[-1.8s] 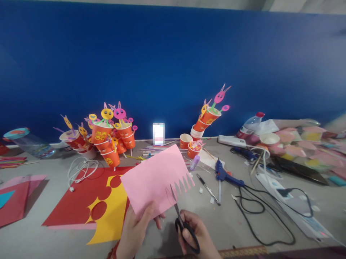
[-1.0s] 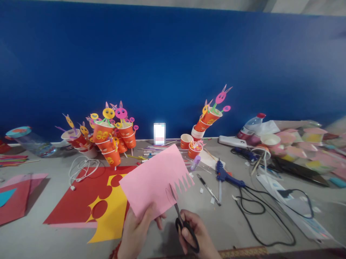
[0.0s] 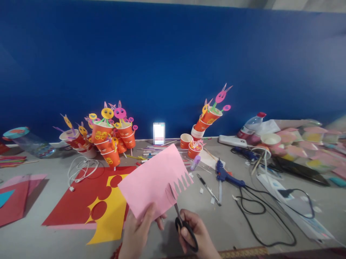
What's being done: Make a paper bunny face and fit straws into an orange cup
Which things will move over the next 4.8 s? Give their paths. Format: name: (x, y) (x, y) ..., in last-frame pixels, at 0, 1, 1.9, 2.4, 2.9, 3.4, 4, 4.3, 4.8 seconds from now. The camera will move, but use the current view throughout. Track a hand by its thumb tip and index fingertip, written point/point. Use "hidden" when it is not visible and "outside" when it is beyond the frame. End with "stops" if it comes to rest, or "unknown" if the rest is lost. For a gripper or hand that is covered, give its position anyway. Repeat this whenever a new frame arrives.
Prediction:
right hand: (183, 231)/(183, 230) (181, 231)/(183, 231) (180, 229)/(183, 230) (180, 228)/(184, 230) (178, 220)/(184, 226) (184, 224)/(184, 229) (181, 224)/(181, 229) stops

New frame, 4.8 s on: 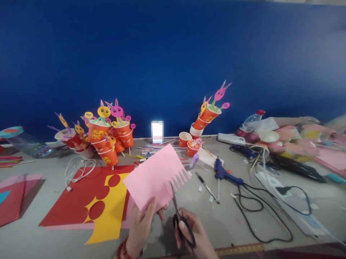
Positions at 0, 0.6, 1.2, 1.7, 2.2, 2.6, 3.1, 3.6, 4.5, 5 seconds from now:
black-handled scissors: (178, 214) (178, 215) (179, 216) (179, 216) (179, 217) (179, 216) (179, 217) (179, 218) stops
left hand: (157, 198)/(164, 214) (155, 198)/(162, 214) (154, 198)/(161, 213) (155, 196)/(161, 212) (154, 195)/(161, 210) (154, 195)/(160, 213) (155, 194)/(159, 212) (155, 194)/(158, 212) (155, 194)/(157, 204) (155, 194)/(157, 209)
right hand: (178, 221)/(177, 225) (180, 224)/(181, 227) (181, 226)/(182, 228) (180, 226)/(183, 227) (181, 227)/(183, 227) (180, 226)/(183, 228) (181, 227)/(184, 229) (180, 227)/(185, 230) stops

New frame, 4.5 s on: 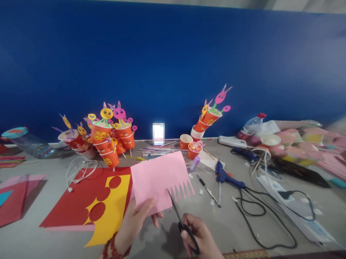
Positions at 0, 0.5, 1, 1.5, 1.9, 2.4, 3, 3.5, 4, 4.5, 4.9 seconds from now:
left hand: (156, 196)/(158, 207) (156, 196)/(158, 211) (156, 199)/(159, 209) (157, 198)/(158, 213) (157, 198)/(158, 213) (157, 197)/(160, 217) (158, 199)/(160, 213) stops
right hand: (182, 230)/(187, 233) (182, 232)/(187, 234) (183, 235)/(187, 234) (184, 234)/(189, 234) (179, 232)/(190, 234) (184, 242)/(186, 238) (183, 240)/(187, 237) stops

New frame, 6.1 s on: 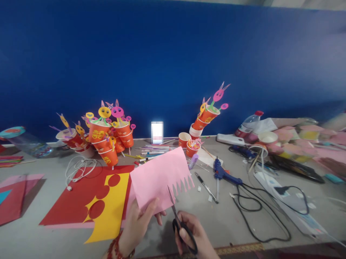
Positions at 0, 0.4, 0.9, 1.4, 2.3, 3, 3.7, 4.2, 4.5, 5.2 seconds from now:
left hand: (159, 198)/(164, 215) (158, 199)/(163, 214) (158, 198)/(163, 213) (157, 198)/(163, 214) (158, 199)/(164, 213) (159, 202)/(164, 219) (159, 202)/(165, 216) (159, 202)/(165, 217) (159, 201)/(165, 217) (159, 203)/(165, 222)

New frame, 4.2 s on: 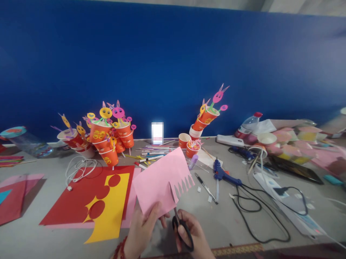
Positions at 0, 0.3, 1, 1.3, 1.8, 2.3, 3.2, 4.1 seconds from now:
pink paper sheet with notched edge: (163, 181) (162, 181) (163, 182) (162, 182) (162, 182) (161, 181) (151, 173) (157, 157)
black-handled scissors: (177, 217) (177, 216) (176, 217) (176, 216) (175, 214) (174, 214) (195, 203) (192, 204)
left hand: (159, 202)/(165, 216) (159, 201)/(165, 217) (159, 202)/(165, 221) (161, 201)/(168, 219) (161, 202)/(168, 218) (161, 201)/(168, 217) (146, 186)/(149, 201) (154, 163)/(155, 169)
right hand: (179, 228)/(178, 230) (179, 227)/(178, 229) (179, 228)/(178, 229) (178, 226)/(178, 228) (176, 224)/(176, 227) (175, 221)/(176, 226) (193, 209)/(202, 215) (195, 207)/(197, 207)

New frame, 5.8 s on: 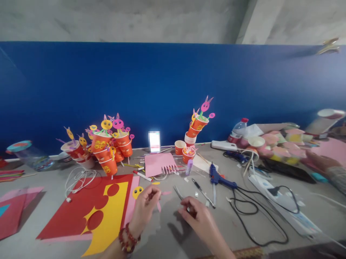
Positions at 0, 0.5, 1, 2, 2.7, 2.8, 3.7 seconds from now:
black-handled scissors: (183, 201) (183, 201) (183, 201) (187, 205) (177, 211) stops
small pink paper bunny ear: (166, 193) (163, 200) (167, 201) (166, 198) (167, 194) stops
left hand: (160, 192)/(162, 198) (160, 198)/(162, 205) (165, 201)/(163, 210) (161, 195)/(167, 201) stops
right hand: (180, 208)/(182, 208) (166, 195)/(167, 202) (168, 199)/(170, 207) (196, 215)/(195, 215) (182, 225)/(178, 228) (182, 225)/(179, 229) (179, 226)/(183, 231)

